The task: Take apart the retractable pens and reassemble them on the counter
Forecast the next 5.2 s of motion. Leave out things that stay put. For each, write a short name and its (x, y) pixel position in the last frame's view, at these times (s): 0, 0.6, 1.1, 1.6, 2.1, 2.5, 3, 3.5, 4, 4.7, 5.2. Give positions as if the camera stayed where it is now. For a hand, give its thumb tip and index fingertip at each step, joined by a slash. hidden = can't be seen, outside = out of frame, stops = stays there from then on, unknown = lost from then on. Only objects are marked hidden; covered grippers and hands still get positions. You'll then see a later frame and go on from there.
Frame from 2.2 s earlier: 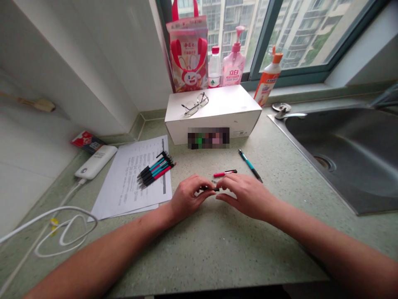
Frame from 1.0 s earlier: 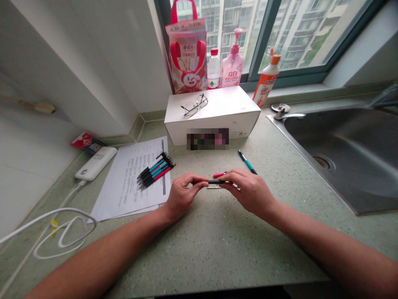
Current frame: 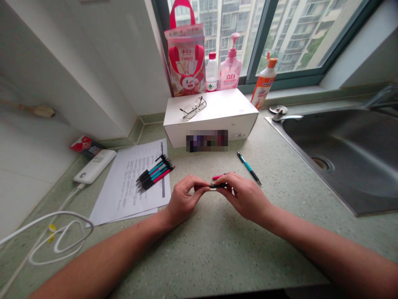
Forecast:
black pen grip section: (218, 185) (219, 201) (219, 187) (214, 189) (216, 189) (217, 189) (214, 188) (220, 199) stops
left hand: (208, 188)/(207, 188) (202, 187)/(205, 187) (208, 188)/(208, 188) (211, 192)/(211, 190) (209, 190)/(210, 188) (209, 190)/(209, 188) (209, 190)/(209, 188) (216, 200)/(214, 198) (210, 186)/(210, 186) (210, 188)/(210, 188) (212, 189)/(216, 185)
right hand: (218, 187)/(216, 185) (219, 204)/(215, 200) (218, 189)/(217, 189) (217, 192)/(214, 190) (216, 193)/(215, 184) (217, 192)/(216, 185) (217, 191)/(217, 191) (224, 186)/(223, 185) (227, 186)/(229, 191) (222, 185)/(224, 190) (228, 178)/(224, 178)

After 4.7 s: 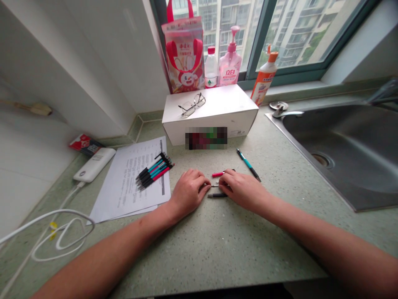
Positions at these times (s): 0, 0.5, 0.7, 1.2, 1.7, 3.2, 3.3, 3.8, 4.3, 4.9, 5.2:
black pen grip section: (218, 196) (218, 196) (218, 196) (218, 196) (218, 196) (218, 196) (218, 196) (218, 196) (219, 197) (196, 168) (196, 167)
red pen barrel: (221, 174) (221, 175) (221, 178) (219, 179) (217, 179) (231, 159) (230, 160) (220, 172) hidden hidden hidden
thin white ink refill: (215, 186) (220, 186) (220, 186) (220, 186) (220, 186) (209, 163) (209, 163) (209, 173) (214, 161) (212, 165) (211, 166)
left hand: (210, 185)/(209, 186) (211, 187)/(215, 182) (210, 183)/(211, 180) (209, 180)/(209, 181) (207, 179)/(206, 181) (194, 173)/(198, 170) (194, 173)/(198, 169) (198, 176)/(202, 175) (217, 201)/(217, 191) (192, 172)/(192, 168) (193, 171)/(192, 168)
right hand: (221, 182)/(223, 187) (227, 175)/(224, 176) (228, 175)/(226, 178) (225, 177)/(224, 179) (224, 177)/(224, 179) (232, 163)/(227, 161) (232, 164)/(227, 163) (224, 174)/(220, 172) (229, 172)/(216, 162) (232, 173)/(217, 165) (232, 174)/(217, 166)

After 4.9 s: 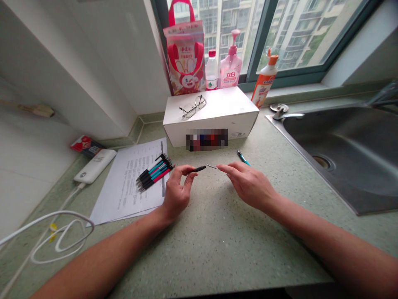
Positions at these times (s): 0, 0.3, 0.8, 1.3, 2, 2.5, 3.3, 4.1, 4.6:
black pen grip section: (197, 169) (197, 168) (200, 172) (201, 174) (200, 173) (200, 174) (200, 174) (207, 180) (209, 181)
left hand: (193, 173)/(193, 170) (193, 173)/(193, 170) (195, 174)/(196, 172) (195, 175)/(197, 174) (194, 175)/(196, 174) (195, 175)/(197, 173) (196, 172)/(196, 173) (204, 180)/(204, 179) (205, 183)/(208, 183)
right hand: (233, 175)/(218, 167) (233, 176)/(218, 168) (235, 177)/(217, 171) (234, 178)/(217, 174) (233, 179)/(217, 174) (234, 179)/(216, 174) (235, 179)/(216, 174) (221, 183)/(216, 181) (222, 183)/(215, 179)

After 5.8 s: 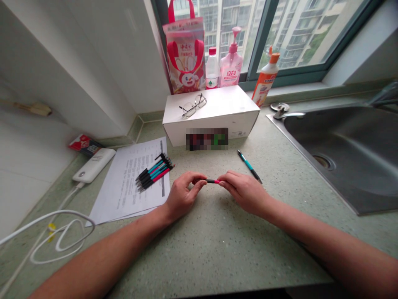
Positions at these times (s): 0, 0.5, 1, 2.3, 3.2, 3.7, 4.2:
red pen barrel: (218, 182) (218, 182) (218, 181) (224, 175) (224, 175) (253, 146) (248, 157)
left hand: (205, 182)/(205, 179) (206, 183)/(205, 179) (204, 183)/(206, 181) (207, 188)/(207, 188) (206, 187)/(206, 189) (206, 186)/(208, 182) (205, 186)/(208, 183)
right hand: (219, 182)/(218, 184) (219, 182)/(218, 184) (220, 182)/(218, 183) (228, 169)/(226, 160) (227, 171)/(226, 150) (250, 149)/(251, 143) (244, 159)/(249, 152)

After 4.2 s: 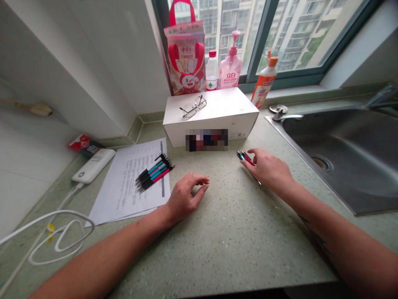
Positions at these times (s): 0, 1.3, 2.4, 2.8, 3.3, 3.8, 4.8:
red pen barrel: (162, 174) hidden (216, 174) (217, 178) (218, 176) (219, 176) (227, 164)
left hand: (205, 186)/(208, 184) (166, 169)/(168, 169) (200, 178)/(203, 178) (202, 181)/(204, 179) (202, 181)/(205, 178) (202, 181)/(205, 179) (196, 176)/(199, 172)
right hand: (243, 160)/(248, 153) (245, 160)/(247, 156) (228, 172)/(225, 173) (224, 175)/(224, 184) (222, 178)/(219, 174) (222, 179)/(222, 177) (235, 165)/(228, 164)

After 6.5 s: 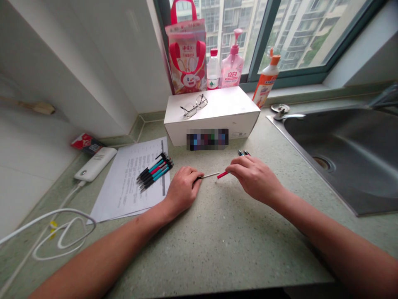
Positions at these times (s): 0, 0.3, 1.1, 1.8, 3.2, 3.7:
red pen barrel: (225, 174) (222, 174) (218, 179) stops
thin white ink refill: (211, 174) (207, 177) (212, 175) (222, 171) (218, 192) (218, 190)
left hand: (200, 179)/(204, 177) (197, 179)/(200, 178) (201, 179)/(203, 176) (197, 177)/(201, 177) (209, 190)/(210, 188) (201, 185)/(211, 182)
right hand: (234, 170)/(227, 172) (228, 172)/(225, 173) (223, 176)/(220, 167) (231, 171)/(229, 174) (228, 189)/(228, 193) (227, 187)/(228, 190)

